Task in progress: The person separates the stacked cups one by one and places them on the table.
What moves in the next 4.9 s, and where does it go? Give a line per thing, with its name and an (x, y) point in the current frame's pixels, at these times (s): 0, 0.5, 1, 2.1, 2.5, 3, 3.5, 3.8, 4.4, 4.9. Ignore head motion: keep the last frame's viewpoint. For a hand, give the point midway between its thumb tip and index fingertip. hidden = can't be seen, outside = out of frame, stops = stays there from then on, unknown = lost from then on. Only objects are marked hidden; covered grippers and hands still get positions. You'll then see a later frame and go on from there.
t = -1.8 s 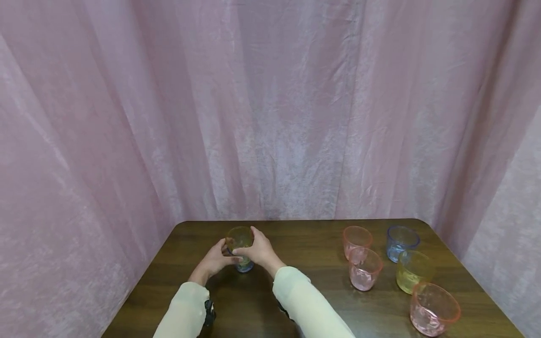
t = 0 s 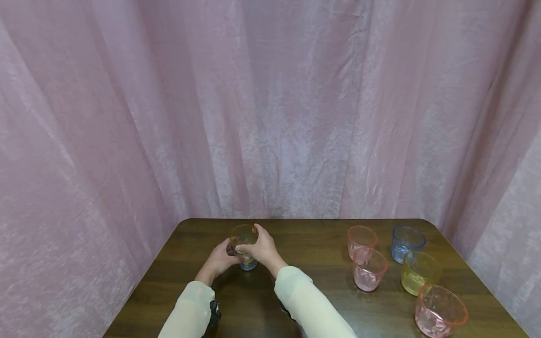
yellow translucent plastic cup: (245, 242) (246, 235) (250, 230) (288, 238) (304, 251) (326, 267) (344, 276) (355, 282) (372, 295) (378, 302)
right hand: (245, 233) (245, 227) (250, 221) (287, 228) (303, 240) (326, 256) (346, 267) (356, 273) (371, 285) (377, 290)

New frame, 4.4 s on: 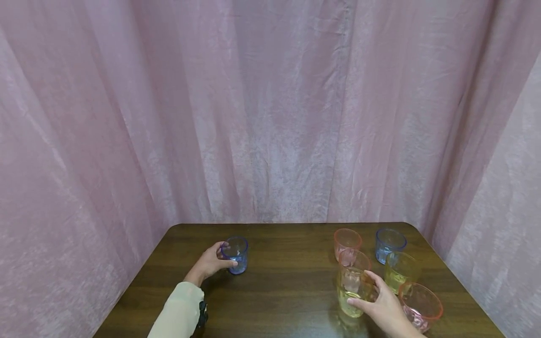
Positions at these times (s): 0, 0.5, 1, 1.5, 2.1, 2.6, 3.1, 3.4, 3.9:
yellow translucent plastic cup: (355, 292) (360, 299) (362, 302) stops
blue translucent plastic cup: (236, 255) (236, 256) (236, 255) (236, 256) (241, 254) (256, 252) (271, 254) (278, 257) (284, 258)
left hand: (231, 253) (231, 252) (231, 253) (231, 253) (238, 250) (251, 248) (266, 250) (273, 252) (279, 255)
right hand: (354, 283) (360, 288) (362, 292) (363, 285) (361, 264) (359, 260) stops

